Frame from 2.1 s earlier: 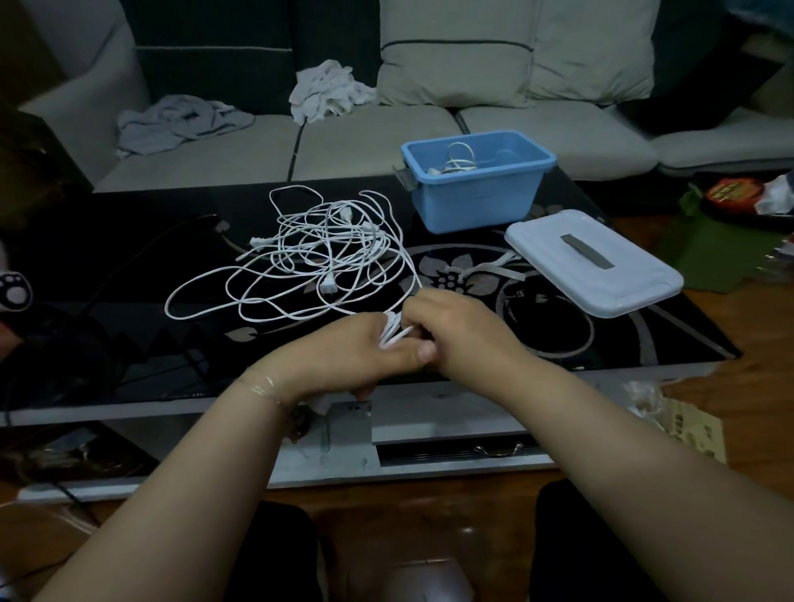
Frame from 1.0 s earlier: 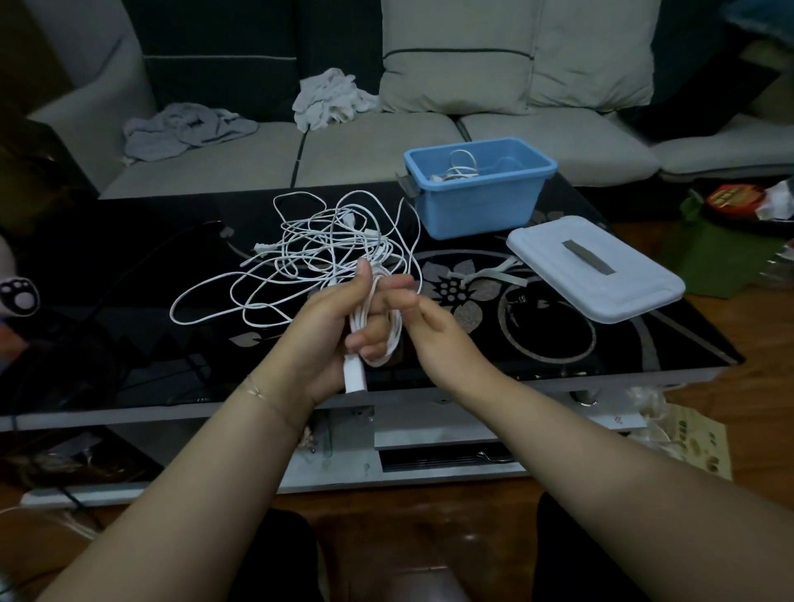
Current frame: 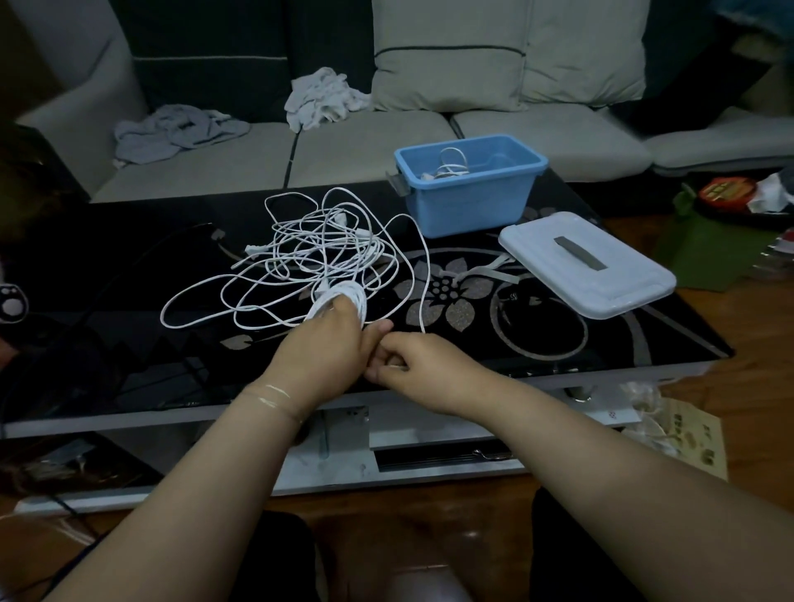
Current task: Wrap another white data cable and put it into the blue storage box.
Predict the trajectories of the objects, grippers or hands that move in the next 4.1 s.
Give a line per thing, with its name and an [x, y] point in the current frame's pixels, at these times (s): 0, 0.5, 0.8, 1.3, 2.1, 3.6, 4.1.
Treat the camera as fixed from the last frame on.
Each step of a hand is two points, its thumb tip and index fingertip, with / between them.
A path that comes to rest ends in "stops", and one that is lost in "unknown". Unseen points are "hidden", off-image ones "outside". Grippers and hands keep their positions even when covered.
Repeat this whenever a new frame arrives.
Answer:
white data cable: [342, 298] [374, 331] [366, 334] [358, 323] [326, 265] [371, 347] [334, 313]
left hand: [384, 317]/[348, 317] [412, 344]/[366, 362] [386, 294]/[406, 342] [357, 286]/[405, 323] [355, 264]/[341, 228] [391, 309]/[414, 358] [334, 257]/[386, 286]
right hand: [361, 370]/[375, 372] [375, 336]/[399, 328] [382, 295]/[386, 308] [380, 291]/[375, 313] [350, 366]/[342, 356] [391, 308]/[403, 320] [370, 341]/[371, 361]

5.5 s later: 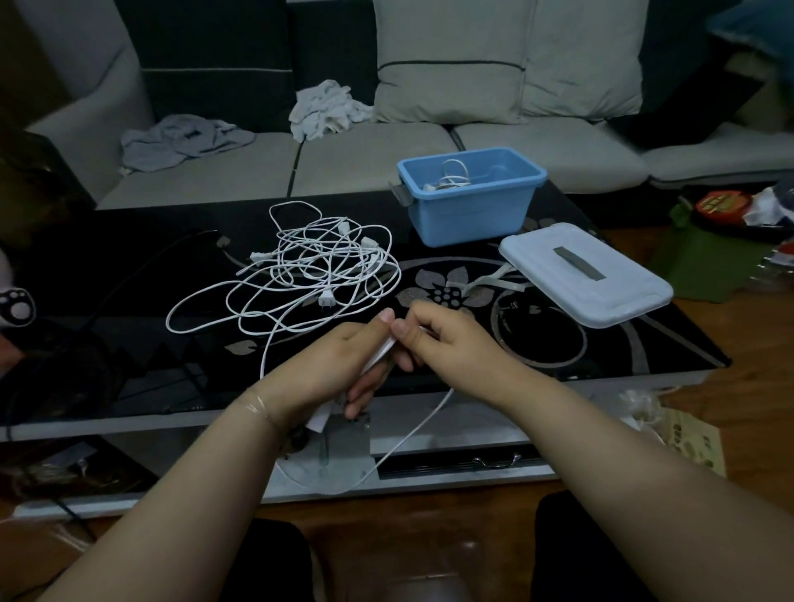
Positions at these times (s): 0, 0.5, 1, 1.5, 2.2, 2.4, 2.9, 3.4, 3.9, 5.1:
white data cable: [378, 354] [371, 351] [359, 313] [337, 292] [392, 341] [392, 336] [370, 325] [337, 301] [339, 273] [389, 329]
left hand: [395, 305]/[413, 375] [381, 300]/[417, 359] [344, 258]/[408, 277] [370, 292]/[368, 290] [420, 338]/[431, 361] [383, 286]/[435, 339] [358, 277]/[418, 297] [315, 254]/[377, 261] [352, 264]/[375, 278] [377, 274]/[444, 329]
right hand: [387, 320]/[407, 350] [399, 302]/[392, 324] [384, 329]/[382, 352] [362, 371]/[370, 385] [405, 314]/[447, 327] [425, 284]/[446, 318] [401, 310]/[388, 335] [357, 366]/[368, 372] [357, 364]/[367, 376] [426, 274]/[429, 315]

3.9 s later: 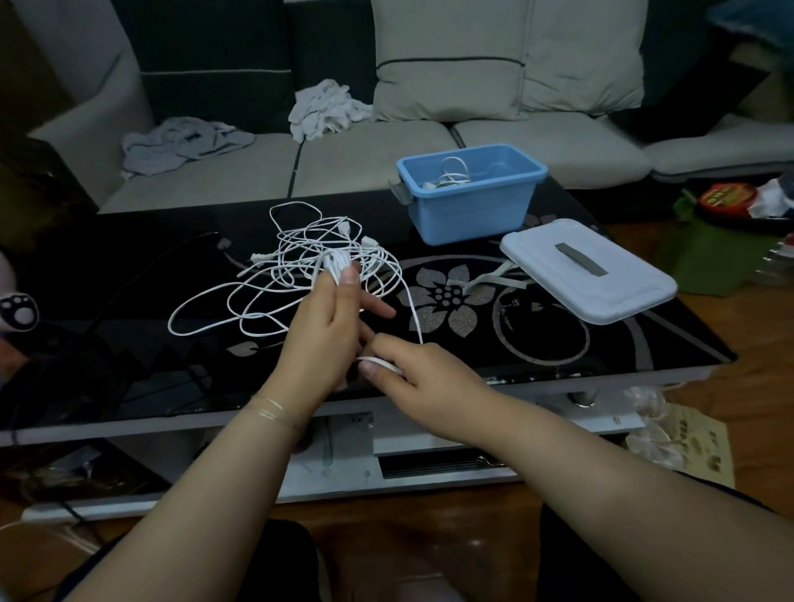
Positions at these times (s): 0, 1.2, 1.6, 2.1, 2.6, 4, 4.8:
white data cable: [337, 273] [388, 329] [363, 313] [329, 276] [352, 293] [370, 318] [298, 244]
left hand: [350, 264]/[374, 278] [375, 274]/[444, 328] [338, 262]/[409, 283] [332, 262]/[364, 263] [405, 308]/[367, 317] [348, 257]/[424, 296] [317, 229]/[340, 231]
right hand: [357, 365]/[367, 376] [425, 273]/[429, 314] [405, 314]/[413, 341] [351, 383]/[345, 363] [366, 378]/[367, 374] [403, 281]/[400, 296] [336, 322]/[334, 326]

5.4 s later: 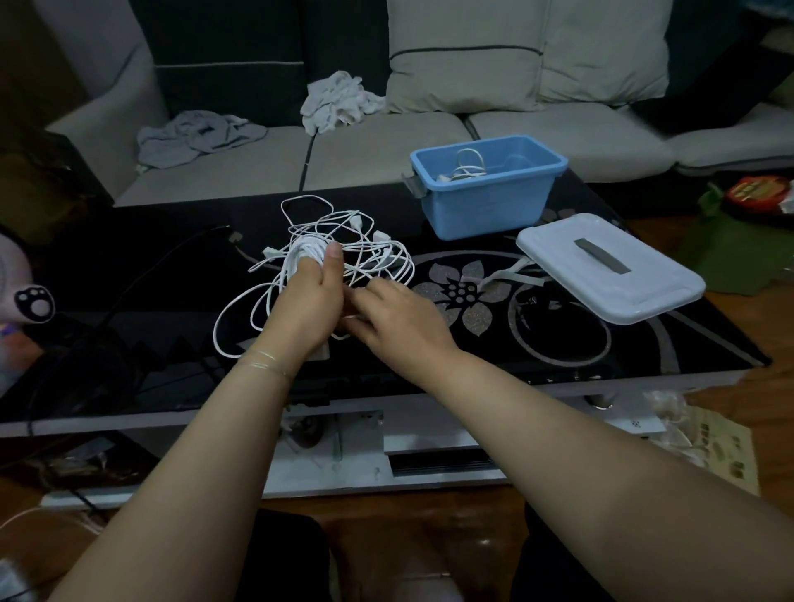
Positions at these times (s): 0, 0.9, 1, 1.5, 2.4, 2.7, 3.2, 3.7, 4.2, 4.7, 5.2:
white data cable: [306, 257] [370, 347] [377, 347] [425, 313] [436, 288] [431, 292] [432, 297] [436, 305] stops
grey cable tie strip: hidden hidden hidden hidden hidden hidden [513, 250] [497, 261] [502, 262] [505, 257] [510, 255]
bunch of grey cable tie strips: [514, 274] [514, 274] [514, 274] [514, 274] [489, 275] [503, 273] [506, 257] [501, 269] [510, 265] [502, 269] [511, 264]
left hand: [333, 240]/[334, 270] [363, 302]/[382, 333] [367, 298]/[390, 324] [399, 255]/[428, 306] [430, 240]/[432, 270] [427, 243]/[433, 268] [430, 252]/[433, 274] [439, 259]/[438, 279] [440, 262]/[438, 277] stops
right hand: [343, 320]/[348, 301] [339, 352]/[356, 308] [346, 348]/[360, 305] [395, 283]/[421, 281] [490, 278]/[493, 271] [516, 271]/[502, 262] [530, 259]/[522, 254] [501, 261]/[520, 258] [516, 270]/[510, 272] [512, 261]/[516, 258] [512, 258]/[530, 262]

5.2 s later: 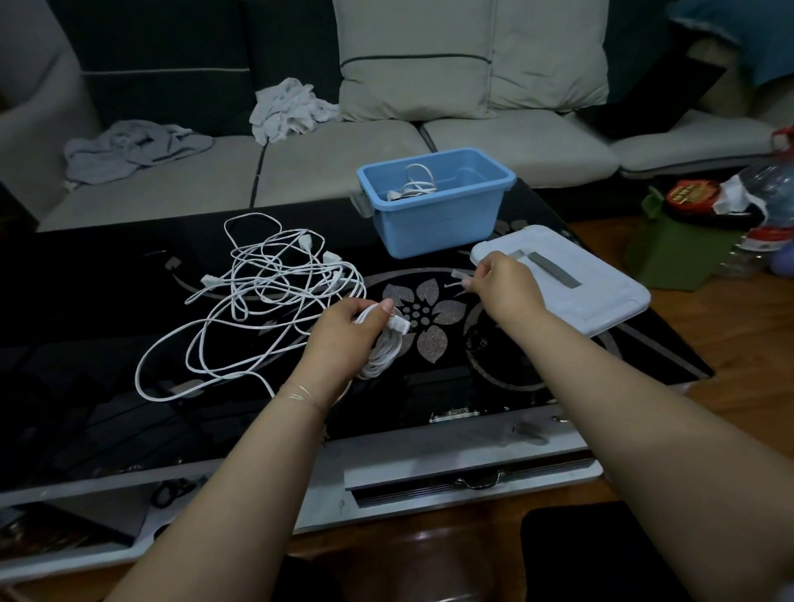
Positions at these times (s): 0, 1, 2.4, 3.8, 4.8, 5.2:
white data cable: [385, 343] [383, 344] [385, 347] [366, 376] [382, 387] [381, 396]
grey cable tie strip: [462, 276] [475, 254] [481, 250] [345, 308] [366, 330] [366, 343]
bunch of grey cable tie strips: [462, 287] [449, 278] [486, 306] stops
left hand: [386, 296]/[386, 310] [385, 298]/[385, 312] [385, 297]/[390, 321] [345, 298]/[358, 351] [387, 336]/[367, 353] [380, 350]/[352, 365]
right hand: [464, 278]/[481, 282] [459, 268]/[478, 263] [478, 233]/[478, 252] [358, 320]/[348, 326] [373, 383]/[363, 369] [373, 367]/[354, 382]

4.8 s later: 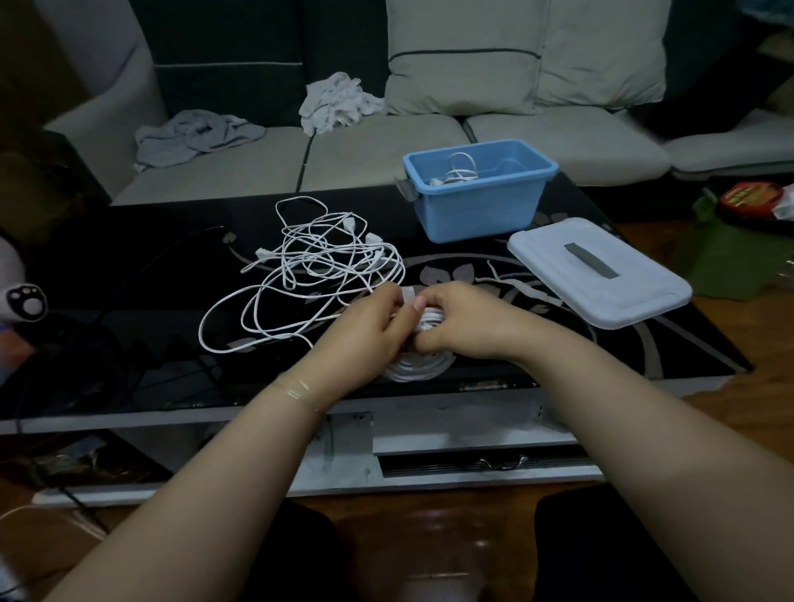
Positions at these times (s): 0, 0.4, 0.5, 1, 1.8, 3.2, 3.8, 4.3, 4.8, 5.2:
white data cable: [419, 348] [419, 353] [422, 352] [442, 372] [415, 354] [403, 351] [403, 370] [390, 379] [378, 376] [377, 379]
grey cable tie strip: [408, 295] [408, 305] [415, 307] [412, 326] [392, 310] [397, 310] [394, 306] [369, 320] [371, 322] [379, 332]
left hand: [427, 301]/[408, 317] [420, 312]/[395, 324] [425, 315]/[397, 326] [449, 359]/[417, 360] [403, 327]/[409, 346] [389, 342]/[395, 319] [392, 318]/[396, 304] [384, 324]/[386, 322] [367, 324]/[374, 317] [374, 332]/[382, 331]
right hand: [411, 344]/[403, 331] [414, 327]/[395, 340] [423, 303]/[399, 330] [408, 337]/[408, 338] [389, 301]/[392, 309] [390, 289]/[388, 305] [393, 286]/[392, 291] [374, 308]/[373, 312] [373, 304]/[368, 326] [382, 305]/[370, 338]

